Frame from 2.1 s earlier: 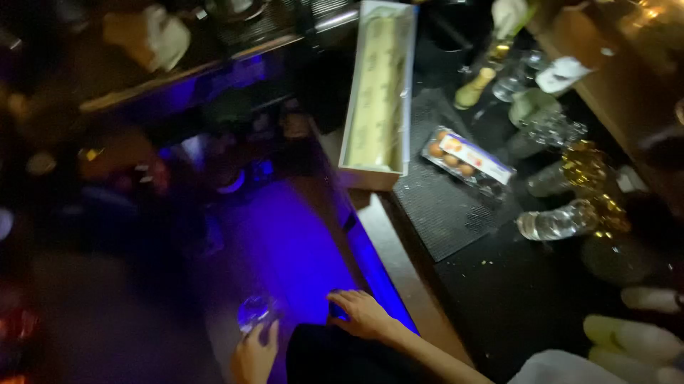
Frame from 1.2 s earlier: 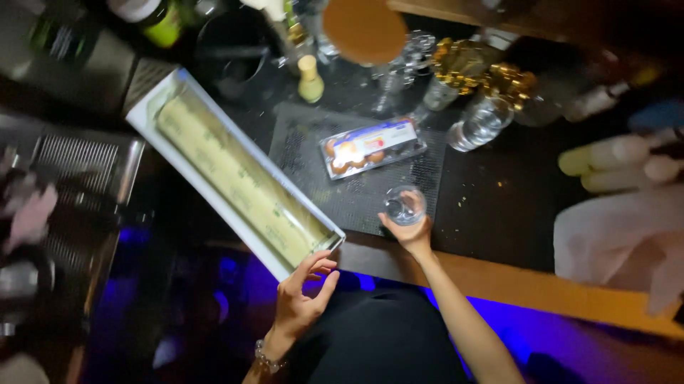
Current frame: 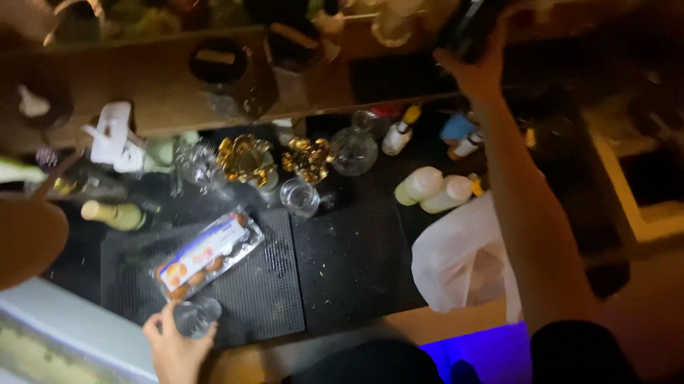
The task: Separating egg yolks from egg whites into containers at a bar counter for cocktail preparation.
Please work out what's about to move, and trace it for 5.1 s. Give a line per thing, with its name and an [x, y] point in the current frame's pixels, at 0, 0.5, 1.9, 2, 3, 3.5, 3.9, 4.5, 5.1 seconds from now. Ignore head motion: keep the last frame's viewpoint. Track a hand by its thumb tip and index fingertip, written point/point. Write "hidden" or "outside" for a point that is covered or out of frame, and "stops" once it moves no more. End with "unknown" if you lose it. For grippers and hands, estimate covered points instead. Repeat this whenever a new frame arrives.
clear plastic cup: [196, 318] [182, 322] [182, 322] [182, 322] [213, 322] [226, 319] stops
steel shaker tin: [470, 27] [456, 62] [240, 297] [241, 300] [81, 316] [108, 321] [103, 326] stops
clear plastic egg carton: [208, 255] [208, 255] [208, 255] [208, 255] [208, 255] [207, 258] [223, 253] [217, 252] [223, 248]
left hand: [212, 324]/[176, 301] [301, 264]/[279, 246] [258, 306]/[203, 283] [257, 310]/[211, 287] [92, 308]/[15, 293] [116, 322]/[50, 300] [149, 330]/[138, 332] [195, 289]/[206, 283] [197, 281]/[207, 278]
right hand: [440, 60]/[489, 15] [446, 109]/[478, 65] [300, 233]/[289, 201] [293, 231]/[281, 200] [203, 344]/[201, 296] [217, 278]/[173, 246] [206, 274]/[197, 241] [211, 273]/[176, 241] [200, 285]/[162, 254]

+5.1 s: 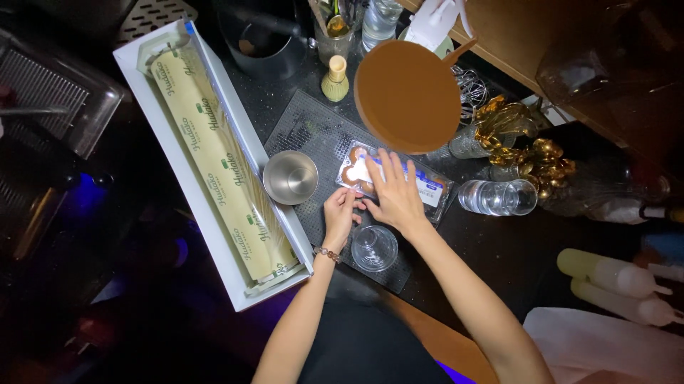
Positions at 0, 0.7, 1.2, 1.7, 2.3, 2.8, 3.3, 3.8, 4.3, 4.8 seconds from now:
clear plastic cup: [374, 249] [374, 249] [374, 249] [374, 249] [374, 249] [373, 250] [379, 250] [357, 272] [344, 270] [355, 221]
steel shaker tin: [290, 177] [290, 177] [290, 177] [290, 177] [290, 177] [290, 177] [290, 177] [294, 183] [423, 256] [408, 269]
brown egg: hidden hidden hidden hidden [437, 192] [437, 192] [443, 247] [443, 272] [443, 296] [440, 313]
left hand: [353, 190]/[359, 193] [353, 191]/[361, 195] [355, 193]/[362, 196] [355, 192]/[361, 194] [351, 211]/[355, 206] [381, 260]/[367, 228] [379, 263]/[370, 227] [370, 282]/[349, 245] [362, 280]/[346, 246] [374, 240]/[342, 205]
right hand: [367, 202]/[369, 156] [373, 196]/[368, 152] [374, 197]/[367, 154] [394, 166]/[391, 142] [444, 171]/[458, 186] [432, 203]/[435, 182] [452, 226]/[441, 233] [314, 190]/[326, 204] [440, 279]/[447, 286] [435, 287]/[428, 306]

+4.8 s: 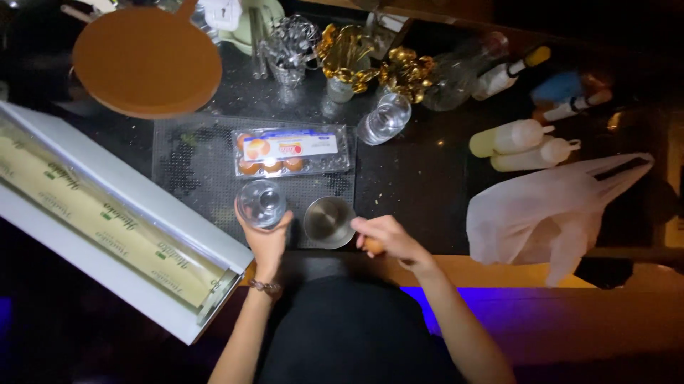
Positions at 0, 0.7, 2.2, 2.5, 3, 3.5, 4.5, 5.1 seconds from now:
brown egg: [373, 245] [353, 215] [353, 213] [380, 219] [367, 287] [374, 282] [419, 312] [320, 303]
left hand: [294, 213]/[247, 195] [346, 244]/[314, 199] [352, 244]/[320, 196] [355, 248]/[322, 204] [360, 247]/[383, 258] [364, 251]/[387, 262] [421, 293]/[426, 298] [331, 300]/[333, 287]
right hand: [359, 226]/[363, 245] [335, 209]/[345, 200] [345, 215]/[350, 200] [376, 205]/[375, 206] [362, 302]/[365, 271] [386, 295]/[392, 267] [471, 341]/[483, 328] [404, 353]/[406, 347]

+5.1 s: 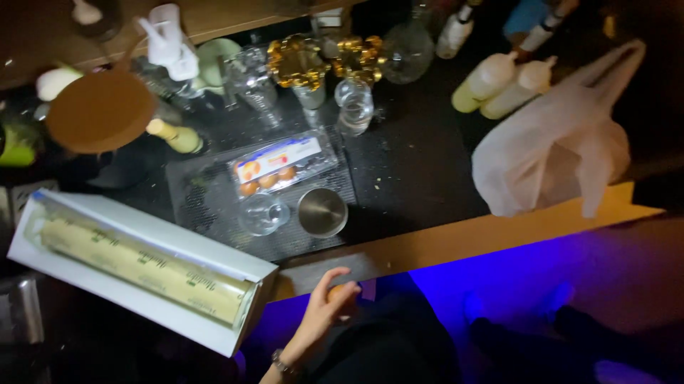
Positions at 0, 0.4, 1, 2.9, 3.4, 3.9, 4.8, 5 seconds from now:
brown egg: [340, 293] [373, 279] [398, 201] [338, 201] [341, 198] [351, 197] [346, 231] [364, 230]
left hand: [349, 288]/[350, 276] [392, 275]/[371, 237] [311, 227]/[298, 216] unknown
right hand: [462, 335]/[463, 329] [383, 290]/[370, 266] [395, 203]/[386, 194] [335, 203]/[326, 193] [337, 205]/[329, 192] [340, 198]/[341, 185] [353, 223]/[339, 223] [379, 224]/[360, 230]

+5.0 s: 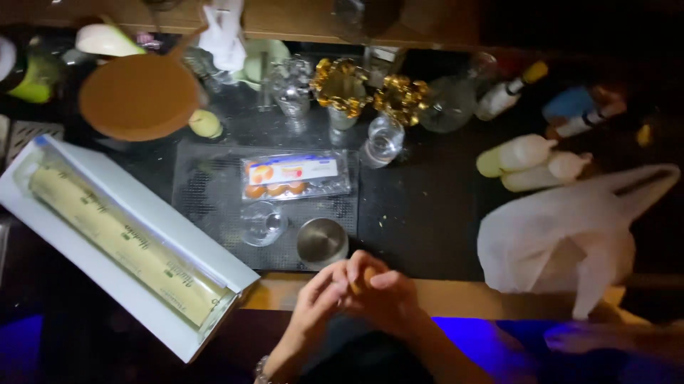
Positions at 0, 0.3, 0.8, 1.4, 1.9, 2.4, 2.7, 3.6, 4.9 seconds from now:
brown egg: [363, 278] [355, 264] [339, 236] [390, 221] [354, 232] [359, 227] [352, 235] [343, 226] [318, 238]
left hand: [336, 284]/[345, 265] [357, 274]/[366, 256] [333, 277]/[313, 251] [286, 280]/[283, 282] unknown
right hand: [381, 277]/[359, 276] [377, 269]/[357, 265] [355, 223]/[332, 221] [406, 210]/[388, 208] [342, 235]/[344, 222] [355, 229]/[352, 221] [346, 235]/[346, 221] [329, 228]/[333, 212] [321, 243]/[313, 224]

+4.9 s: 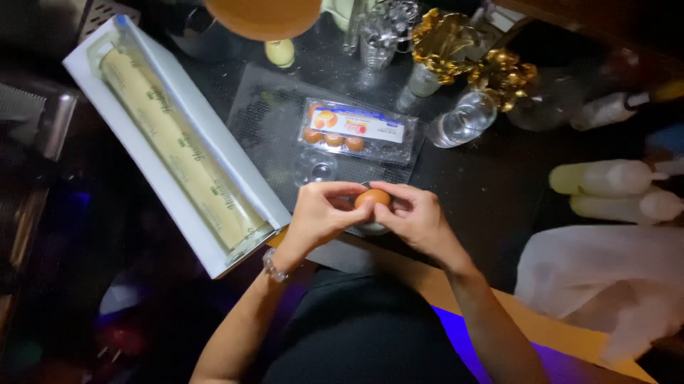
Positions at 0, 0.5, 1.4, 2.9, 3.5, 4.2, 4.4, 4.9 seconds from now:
left hand: [367, 204]/[363, 190] [368, 206]/[368, 191] [369, 210]/[364, 189] [355, 202]/[360, 191] stops
right hand: [374, 207]/[369, 185] [375, 205]/[374, 184] [369, 213]/[374, 187] [383, 220]/[379, 192] [394, 219]/[385, 192] [396, 215]/[394, 188] [400, 212]/[400, 189] [389, 221]/[386, 200]

